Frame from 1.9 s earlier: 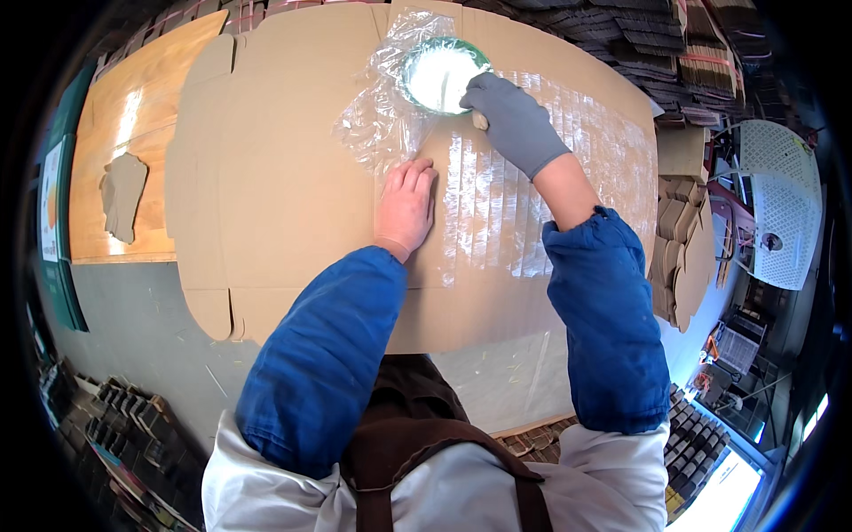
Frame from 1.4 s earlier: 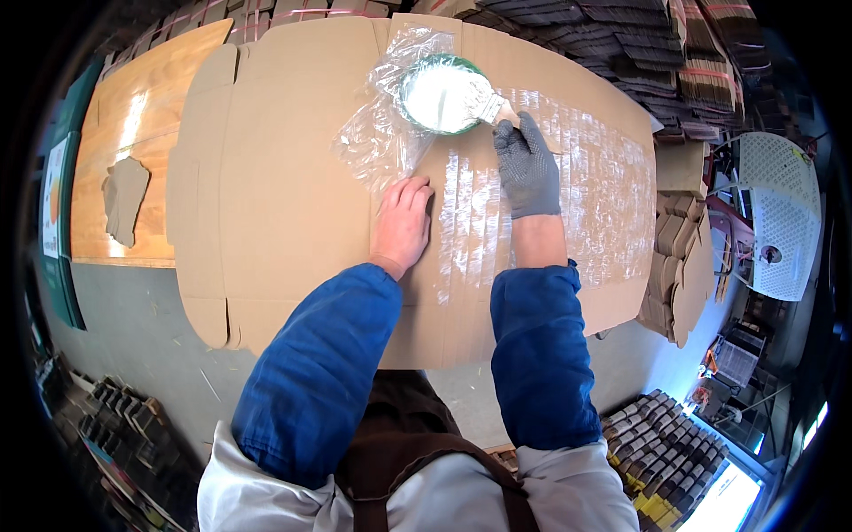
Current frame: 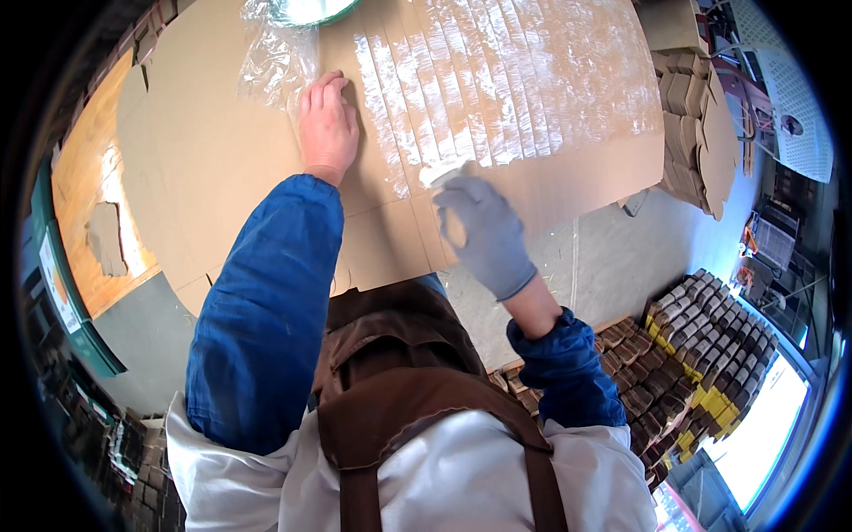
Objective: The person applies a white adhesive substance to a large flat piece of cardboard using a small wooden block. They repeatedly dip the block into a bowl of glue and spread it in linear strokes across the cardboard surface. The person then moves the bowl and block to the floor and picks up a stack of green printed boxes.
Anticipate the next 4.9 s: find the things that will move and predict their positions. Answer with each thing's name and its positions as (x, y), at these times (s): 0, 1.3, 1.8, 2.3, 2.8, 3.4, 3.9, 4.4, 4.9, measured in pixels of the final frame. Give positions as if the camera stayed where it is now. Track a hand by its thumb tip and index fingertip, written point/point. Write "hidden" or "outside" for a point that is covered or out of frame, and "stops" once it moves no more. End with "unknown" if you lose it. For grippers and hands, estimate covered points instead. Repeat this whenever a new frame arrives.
wooden-handled glue brush: (449, 184) (562, 157) (489, 157) (438, 140) (436, 108) (533, 94) (536, 126) (509, 90) (537, 170)
right hand: (469, 202)/(458, 189) (544, 181)/(538, 168) (507, 183)/(492, 165) (441, 169)/(433, 155) (428, 134)/(425, 126) (526, 105)/(522, 96) (525, 146)/(520, 136) (505, 105)/(503, 95) (538, 173)/(537, 162)

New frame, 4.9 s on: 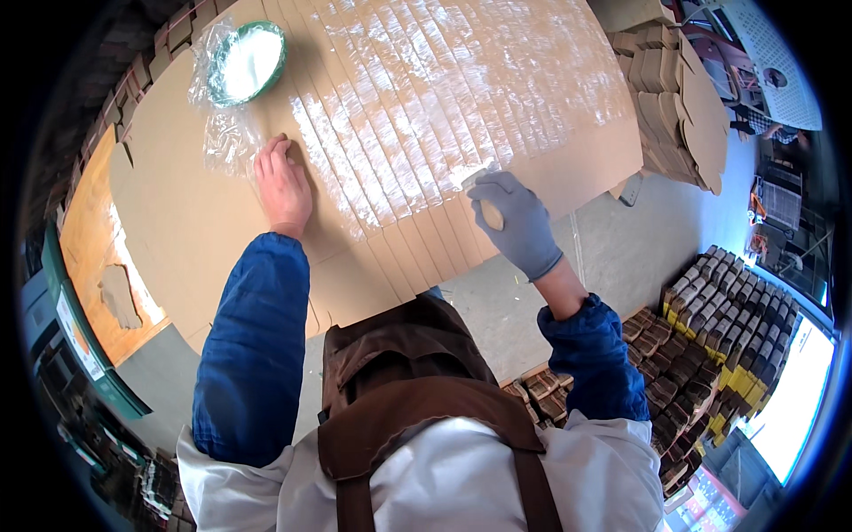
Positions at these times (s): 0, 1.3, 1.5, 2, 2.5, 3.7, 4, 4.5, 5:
wooden-handled glue brush: (482, 190) (478, 108) (585, 97) (615, 115) (636, 108) (415, 25) (424, 9) (348, 1) (294, 7)
left hand: (288, 163)/(288, 141) (281, 170)/(280, 147) (286, 170)/(285, 147) (265, 175)/(260, 155) (264, 172)/(256, 162) (284, 178)/(282, 154) (301, 171)/(294, 147) (308, 169)/(297, 144) (313, 170)/(300, 145)
right hand: (484, 193)/(480, 183) (494, 113)/(492, 103) (585, 105)/(586, 98) (604, 124)/(606, 119) (623, 113)/(624, 108) (426, 11)/(422, 16) outside (285, 5)/(312, 7) (269, 23)/(284, 24)

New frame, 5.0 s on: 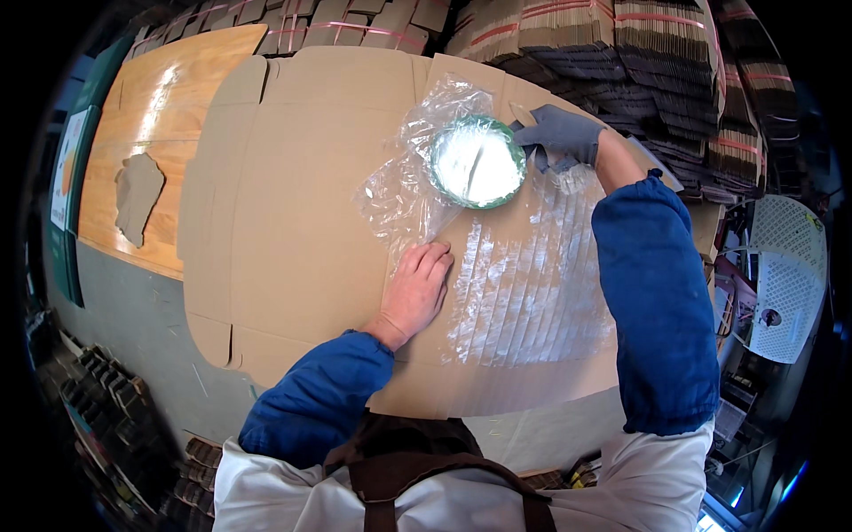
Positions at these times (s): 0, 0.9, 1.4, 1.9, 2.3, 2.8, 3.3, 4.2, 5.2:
wooden-handled glue brush: (538, 144) (493, 132) (543, 118) (464, 136) (480, 125) (510, 138) (512, 139) (555, 193) (519, 141)
right hand: (515, 139)/(513, 141) (457, 123)/(468, 131) (523, 71)/(523, 102) (454, 104)/(463, 133) (488, 94)/(483, 116) (537, 130)/(523, 136) (540, 133)/(523, 135) (574, 186)/(569, 188) (534, 127)/(530, 138)

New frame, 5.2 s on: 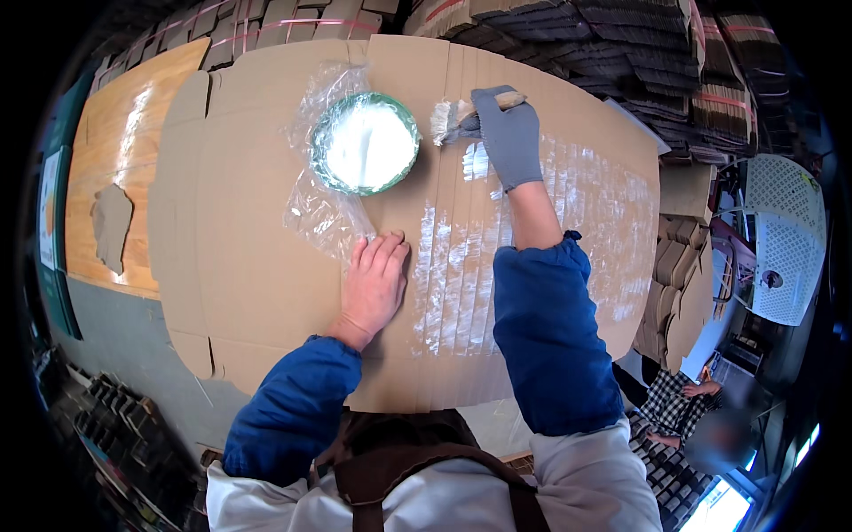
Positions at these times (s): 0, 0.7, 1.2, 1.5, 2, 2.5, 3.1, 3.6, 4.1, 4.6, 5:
wooden-handled glue brush: (466, 113) (454, 114) (528, 201) (562, 223) (555, 222) (543, 219) (530, 249) (488, 203) (449, 160) (460, 149) (470, 183)
left hand: (399, 274)/(406, 245) (377, 266)/(385, 239) (367, 244)/(372, 223) (363, 240)/(371, 218) unknown
right hand: (480, 95)/(479, 108) (455, 108)/(462, 115) (524, 207)/(520, 220) (555, 233)/(551, 244) (547, 234)/(545, 246) (536, 235)/(528, 239) (542, 239)/(535, 242) (506, 191)/(501, 189) (467, 146)/(468, 151) (466, 137)/(468, 142) (476, 176)/(478, 178)

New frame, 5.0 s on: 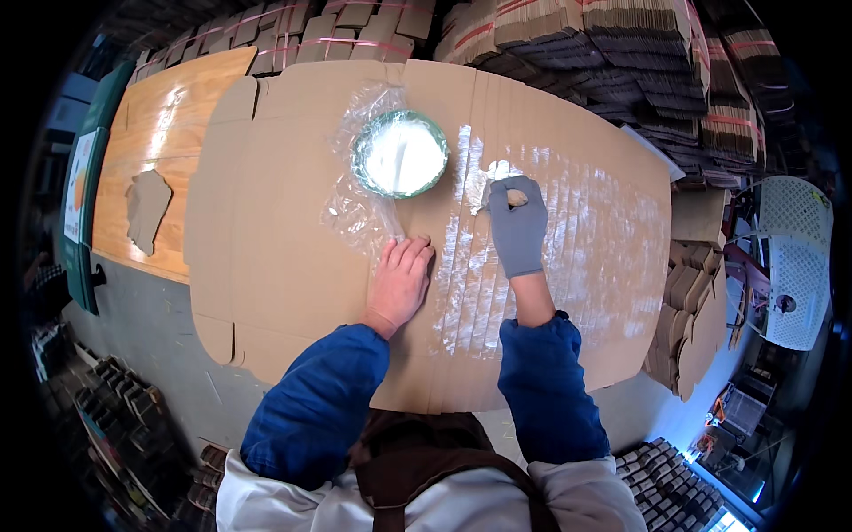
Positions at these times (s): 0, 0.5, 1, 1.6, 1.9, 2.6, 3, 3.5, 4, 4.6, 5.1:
wooden-handled glue brush: (493, 193) (495, 214) (513, 170) (513, 203) (487, 229) (517, 191) (505, 160) (503, 141) (581, 161) (590, 169) (574, 172)
right hand: (498, 186)/(499, 189) (497, 208)/(501, 211) (515, 158)/(521, 162) (508, 192)/(514, 198) (483, 217)/(490, 221) (506, 182)/(511, 184) (515, 146)/(519, 153) (514, 124)/(519, 133) (580, 145)/(582, 159) (596, 154)/(598, 163) (578, 159)/(582, 168)

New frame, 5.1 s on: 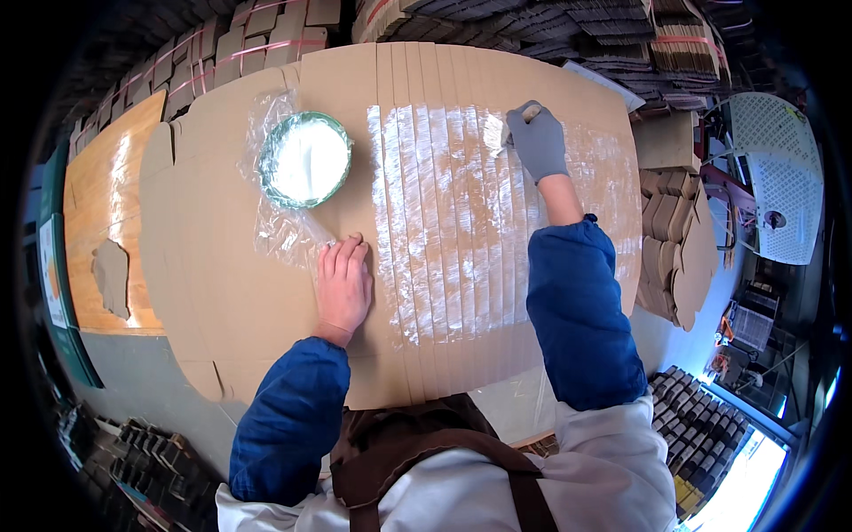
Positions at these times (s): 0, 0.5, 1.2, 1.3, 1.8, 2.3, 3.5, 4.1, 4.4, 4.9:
wooden-handled glue brush: (510, 128) (485, 140) (400, 109) (423, 101) (393, 106) (405, 128) (399, 240) (429, 277) (443, 269) (437, 218)
right hand: (511, 112)/(519, 121) (479, 130)/(487, 133) (396, 107)/(404, 102) (412, 101)/(426, 98) (388, 92)/(396, 103) (398, 119)/(407, 126) (406, 233)/(412, 232) (431, 279)/(436, 275) (435, 277)/(439, 271) (444, 246)/(432, 228)

